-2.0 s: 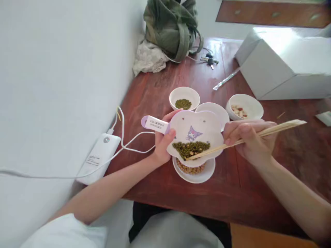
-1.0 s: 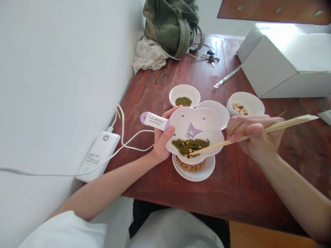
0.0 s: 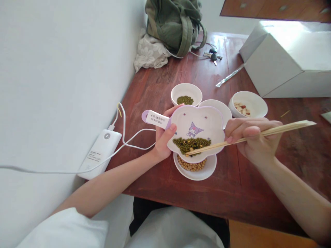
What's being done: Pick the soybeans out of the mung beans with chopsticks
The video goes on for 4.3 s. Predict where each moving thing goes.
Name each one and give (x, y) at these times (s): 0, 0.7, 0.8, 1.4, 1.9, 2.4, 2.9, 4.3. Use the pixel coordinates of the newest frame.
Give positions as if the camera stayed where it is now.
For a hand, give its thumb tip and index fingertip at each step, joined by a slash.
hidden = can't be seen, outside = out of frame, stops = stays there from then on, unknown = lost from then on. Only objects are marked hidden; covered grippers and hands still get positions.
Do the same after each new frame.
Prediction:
purple and white flower-shaped dish with handle: (195, 132) (195, 132) (195, 133) (193, 129) (190, 126) stops
pair of wooden chopsticks: (246, 139) (251, 144) (251, 144) (252, 147) (231, 178) (232, 173) (234, 182) (234, 172)
left hand: (177, 126)/(182, 108) (177, 126)/(180, 106) (177, 126)/(181, 107) (175, 124)/(178, 108) (171, 120)/(176, 112) (170, 120)/(176, 112) (170, 120)/(176, 112) (171, 120)/(174, 105)
right hand: (248, 132)/(228, 143) (251, 141)/(232, 149) (252, 144)/(232, 150) (298, 138)/(253, 155) (217, 203)/(214, 178) (211, 179)/(212, 173) (202, 184)/(204, 174) (202, 168)/(207, 169)

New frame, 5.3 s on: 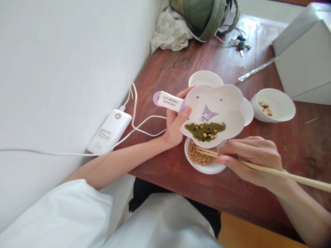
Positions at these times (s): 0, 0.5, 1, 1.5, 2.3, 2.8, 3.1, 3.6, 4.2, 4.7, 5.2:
purple and white flower-shaped dish with handle: (210, 115) (211, 116) (211, 115) (211, 115) (211, 115) (213, 118) (213, 119) stops
pair of wooden chopsticks: (258, 168) (258, 168) (258, 166) (257, 165) (281, 154) (299, 145) (303, 145) (303, 156) (287, 156) (284, 159) (285, 159)
left hand: (191, 106)/(199, 98) (191, 105)/(199, 99) (190, 106)/(195, 88) (190, 106)/(197, 100) (190, 107)/(198, 97) (192, 109)/(198, 96) (191, 110)/(197, 98) (193, 110)/(198, 96) (195, 111)/(203, 97) stops
right hand: (215, 155)/(220, 161) (221, 158)/(228, 165) (215, 154)/(219, 160) (214, 151)/(218, 157) unknown

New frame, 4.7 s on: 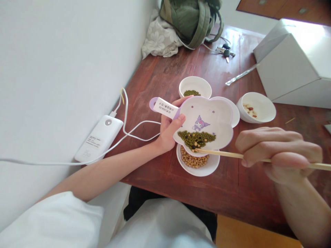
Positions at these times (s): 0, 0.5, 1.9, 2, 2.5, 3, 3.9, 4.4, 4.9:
pair of wooden chopsticks: (264, 160) (264, 159) (258, 156) (263, 157) (264, 152) (265, 157) (268, 138) stops
right hand: (295, 170)/(249, 169) (284, 167)/(243, 164) (247, 170)/(242, 162) (259, 172)/(247, 162) (246, 154)/(245, 155) (242, 161)/(244, 157) (261, 152)/(245, 148) (265, 158)/(247, 150) (259, 150)/(248, 149)

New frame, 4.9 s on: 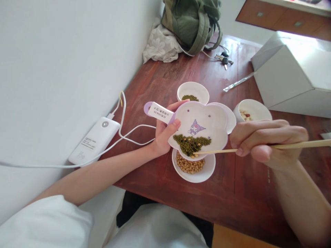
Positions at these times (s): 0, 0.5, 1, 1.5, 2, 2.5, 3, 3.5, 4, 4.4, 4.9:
pair of wooden chopsticks: (260, 148) (255, 149) (256, 147) (260, 145) (264, 148) (257, 147) (251, 146) (250, 147) (266, 140) (263, 145) (263, 152)
left hand: (181, 122)/(187, 109) (175, 121)/(181, 117) (180, 124)/(183, 119) (183, 123)/(190, 116) (183, 123)/(190, 102) stops
right hand: (251, 158)/(242, 156) (252, 153)/(239, 153) (252, 153)/(240, 154) (251, 152)/(240, 154) (255, 154)/(243, 156) (248, 155)/(238, 157) (236, 145)/(235, 154) (238, 156)/(234, 157) (280, 139)/(259, 144) (238, 143)/(244, 148) (229, 154)/(243, 155)

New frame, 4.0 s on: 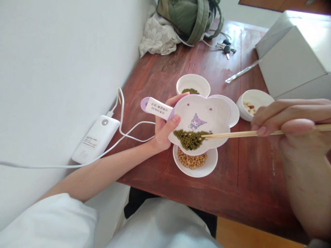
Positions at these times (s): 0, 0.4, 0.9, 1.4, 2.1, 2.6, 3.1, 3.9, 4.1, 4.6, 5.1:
pair of wooden chopsticks: (272, 132) (268, 138) (268, 145) (273, 147) (268, 148) (276, 157) (255, 150) (250, 158) (250, 159) (249, 161) (250, 162)
left hand: (182, 119)/(188, 97) (182, 118)/(188, 98) (182, 119)/(187, 96) (182, 119)/(187, 96) (181, 119)/(188, 96) (181, 118)/(186, 95) (181, 119)/(186, 97) (181, 120)/(187, 97) (181, 120)/(187, 96) (182, 119)/(188, 113) (180, 118)/(187, 110)
right hand: (288, 130)/(263, 137) (241, 137)/(247, 142) (231, 148)/(247, 149) (255, 168)/(254, 154) (256, 151)/(249, 155) (314, 154)/(274, 165) (247, 160)/(231, 152) (244, 183)/(221, 154) (244, 185)/(220, 155) (239, 185)/(219, 157) (230, 177)/(220, 159)

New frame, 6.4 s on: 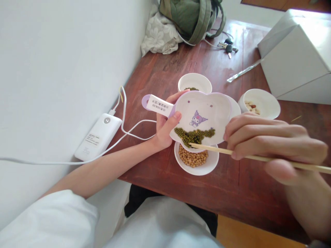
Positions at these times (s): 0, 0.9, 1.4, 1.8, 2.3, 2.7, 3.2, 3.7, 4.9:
pair of wooden chopsticks: (260, 158) (265, 154) (262, 159) (262, 157) (260, 157) (260, 157) (271, 154) (266, 157) (266, 149)
left hand: (182, 117)/(187, 93) (180, 113)/(187, 102) (181, 112)/(185, 95) (180, 113)/(185, 99) (179, 113)/(183, 96) (180, 113)/(183, 95) (179, 112)/(184, 97) (180, 112)/(185, 96) (180, 115)/(184, 94)
right hand: (274, 186)/(237, 164) (239, 178)/(227, 155) (228, 173)/(220, 154) (234, 169)/(226, 156) (227, 173)/(223, 156) (233, 177)/(222, 156) (255, 170)/(242, 158) (232, 168)/(232, 161) (237, 167)/(229, 150)

